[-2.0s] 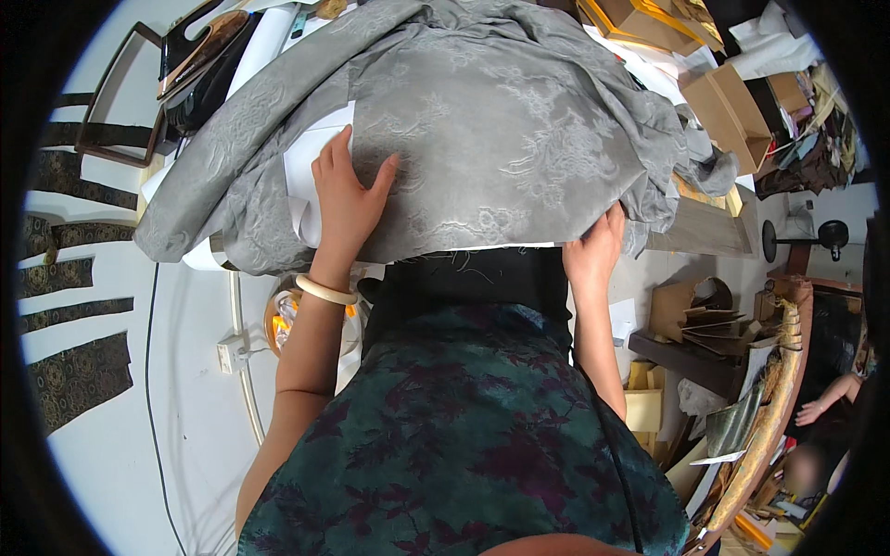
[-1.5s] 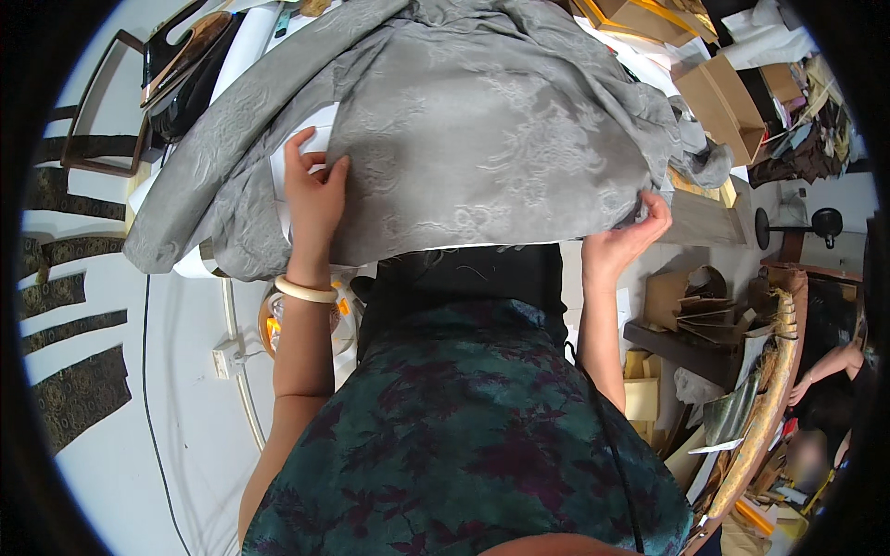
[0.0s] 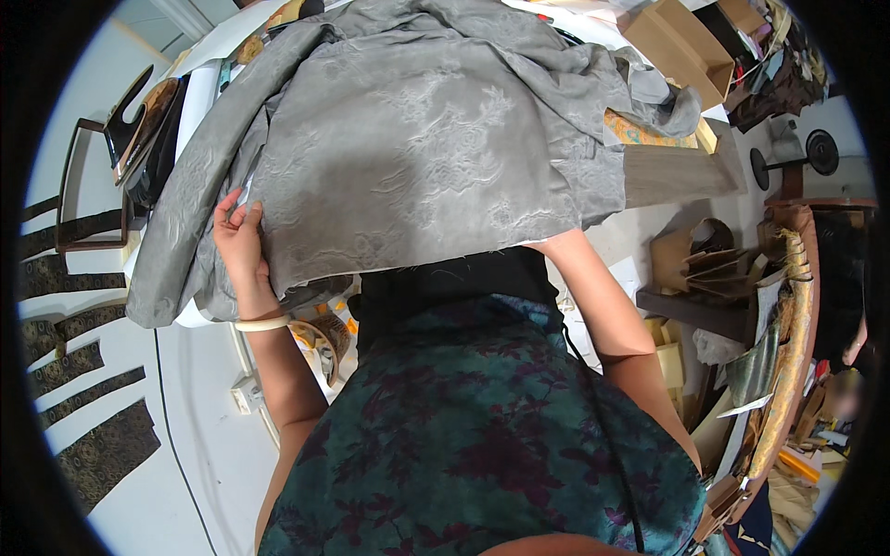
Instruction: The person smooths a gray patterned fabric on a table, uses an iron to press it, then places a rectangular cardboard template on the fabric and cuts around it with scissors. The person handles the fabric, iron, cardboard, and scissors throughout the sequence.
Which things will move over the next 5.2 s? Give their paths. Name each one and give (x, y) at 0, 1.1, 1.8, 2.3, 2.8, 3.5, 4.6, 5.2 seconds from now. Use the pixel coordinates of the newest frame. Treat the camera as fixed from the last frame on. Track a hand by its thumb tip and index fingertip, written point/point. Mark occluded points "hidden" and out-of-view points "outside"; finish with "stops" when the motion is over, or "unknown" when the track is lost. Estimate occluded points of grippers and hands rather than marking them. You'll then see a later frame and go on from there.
gray patterned fabric: (410, 153) (421, 150) (435, 143) (430, 144) (438, 153) (439, 154) (424, 149) (443, 143)
left hand: (257, 206)/(239, 191) (382, 179)/(341, 130) (412, 183)/(397, 123) (401, 185)/(388, 126) (400, 187)/(387, 129) (381, 179)/(358, 123) (419, 188)/(406, 133) (430, 188)/(416, 132)
right hand: (498, 200)/(496, 165) (609, 234)/(602, 234) (488, 172)/(521, 117) (476, 163)/(503, 113) (507, 156)/(540, 101) (507, 181)/(521, 130) (487, 171)/(520, 128) (547, 65)/(542, 47)

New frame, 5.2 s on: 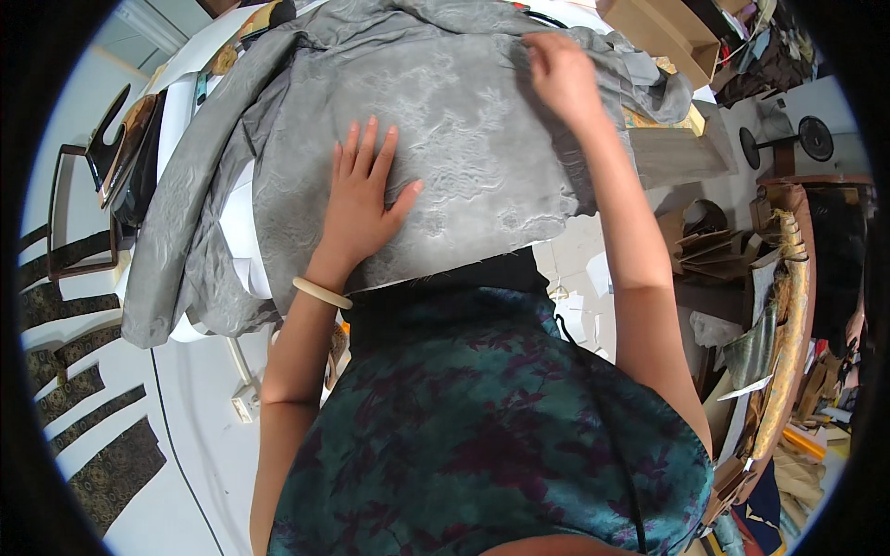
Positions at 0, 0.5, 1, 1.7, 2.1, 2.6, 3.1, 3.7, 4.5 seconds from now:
gray patterned fabric: (424, 139) (419, 147) (426, 148) (423, 141) (415, 142) (418, 145) (413, 136) (412, 133) (406, 152)
left hand: (414, 186)/(396, 130) (404, 182)/(374, 127) (403, 175)/(375, 124) (439, 227)/(430, 158) (442, 224)/(431, 158) (420, 198)/(417, 143) (414, 170)/(400, 116) (406, 117)/(386, 76) unknown
right hand: (529, 53)/(523, 36) (465, 104)/(467, 67) (484, 162)/(476, 117) (475, 217)/(468, 145) (479, 218)/(469, 148) (481, 194)/(471, 131) (460, 129)/(465, 79) (456, 102)/(454, 60) (507, 159)/(509, 107)

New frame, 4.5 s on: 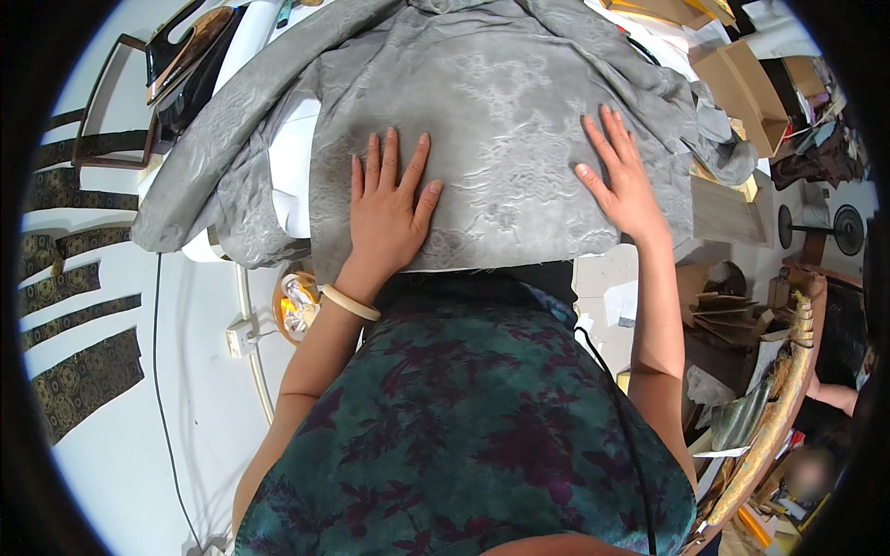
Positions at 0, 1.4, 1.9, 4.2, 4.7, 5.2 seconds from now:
gray patterned fabric: (480, 132) (528, 71) (480, 128) stops
rectangular tan template board: hidden (471, 119) (697, 366) (512, 147) (511, 149) (520, 148)
right hand: (576, 167)/(590, 119) (542, 163)/(516, 134) (760, 404)/(786, 371) (571, 231)/(612, 146) (641, 178)/(641, 146) (593, 215)/(612, 148)

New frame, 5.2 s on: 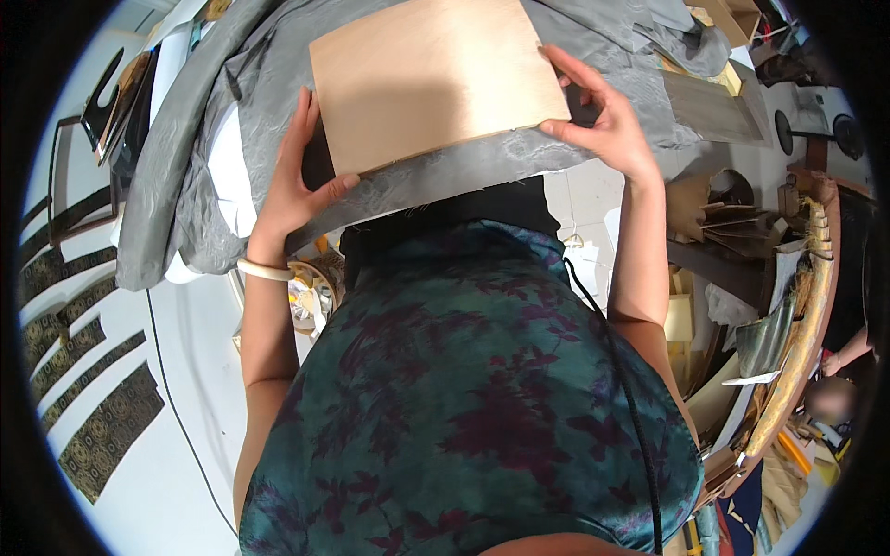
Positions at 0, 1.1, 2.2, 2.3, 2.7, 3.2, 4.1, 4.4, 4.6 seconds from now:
rectangular tan template board: (435, 81) (431, 70) (439, 98) stops
left hand: (358, 180)/(309, 92) (340, 162)/(295, 77) (346, 179)/(328, 109) (346, 177)/(330, 111) (348, 177)/(334, 114) (367, 203)/(323, 111) (363, 191)/(332, 123) (286, 160)/(282, 126) (292, 163)/(287, 131)
right hand: (543, 133)/(546, 54) (552, 134)/(556, 51) (552, 158)/(551, 82) (553, 156)/(552, 84) (557, 141)/(556, 88) (572, 108)/(569, 70) (550, 88)/(556, 58) (576, 8)/(571, 2) (533, 1)/outside

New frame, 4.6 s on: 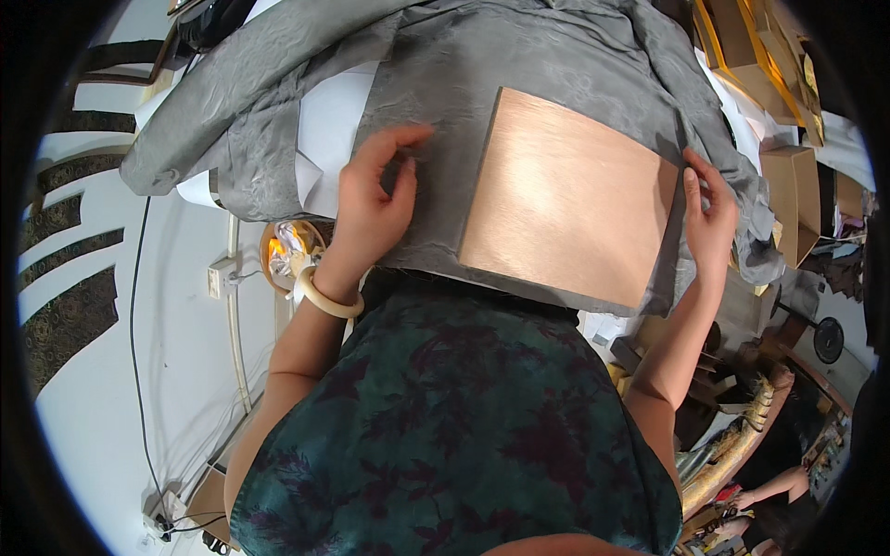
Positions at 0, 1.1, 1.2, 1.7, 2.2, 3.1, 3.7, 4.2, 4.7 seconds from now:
gray patterned fabric: (473, 97) (473, 97) (473, 97) (473, 97) (473, 97) (588, 161) (587, 166) (576, 153) (578, 152)
black-handled scissors: hidden (714, 115) (713, 112) (802, 331) (615, 393) (617, 369) (613, 368) (622, 364) (631, 359)
left hand: (412, 171)/(427, 134) (458, 272)/(479, 173) (456, 270)/(478, 174) (547, 365)/(578, 336) (616, 296)/(615, 292) (616, 285)/(615, 285) (617, 289)/(617, 288) (608, 263)/(609, 265) (606, 266)/(613, 267)
right hand: (690, 170)/(690, 155) (713, 137)/(712, 118) (712, 134)/(714, 116) (798, 310)/(811, 297) (594, 422)/(588, 404) (585, 391)/(582, 374) (580, 390)/(578, 374) (590, 388)/(584, 372) (601, 383)/(590, 365)

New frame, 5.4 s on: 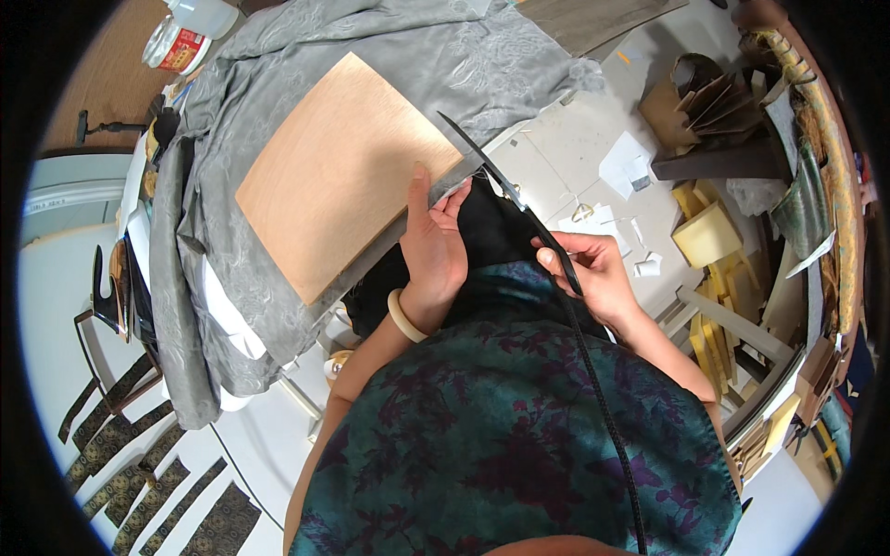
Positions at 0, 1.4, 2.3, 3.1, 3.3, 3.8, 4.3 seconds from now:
gray patterned fabric: (327, 146) (322, 144) (324, 140) (316, 139) (313, 140) (298, 134) (295, 144)
rectangular tan template board: (345, 174) (345, 175) (343, 176) (342, 178) (343, 179) (342, 192) (345, 199)
black-handled scissors: (517, 199) (472, 143) (447, 118) (428, 99) (427, 99) (448, 53) (468, 11)
left hand: (415, 176)/(434, 161) (416, 174)/(436, 167) (423, 178)/(439, 162) (423, 178)/(443, 162) (426, 180)/(442, 166) (439, 199)/(460, 191) (446, 218)/(452, 211)
right hand: (538, 255)/(530, 246) (500, 186)/(493, 201) (468, 151)/(474, 173) (444, 127)/(456, 149) (443, 129)/(454, 150) (487, 62)/(497, 74) (513, 3)/(501, 3)

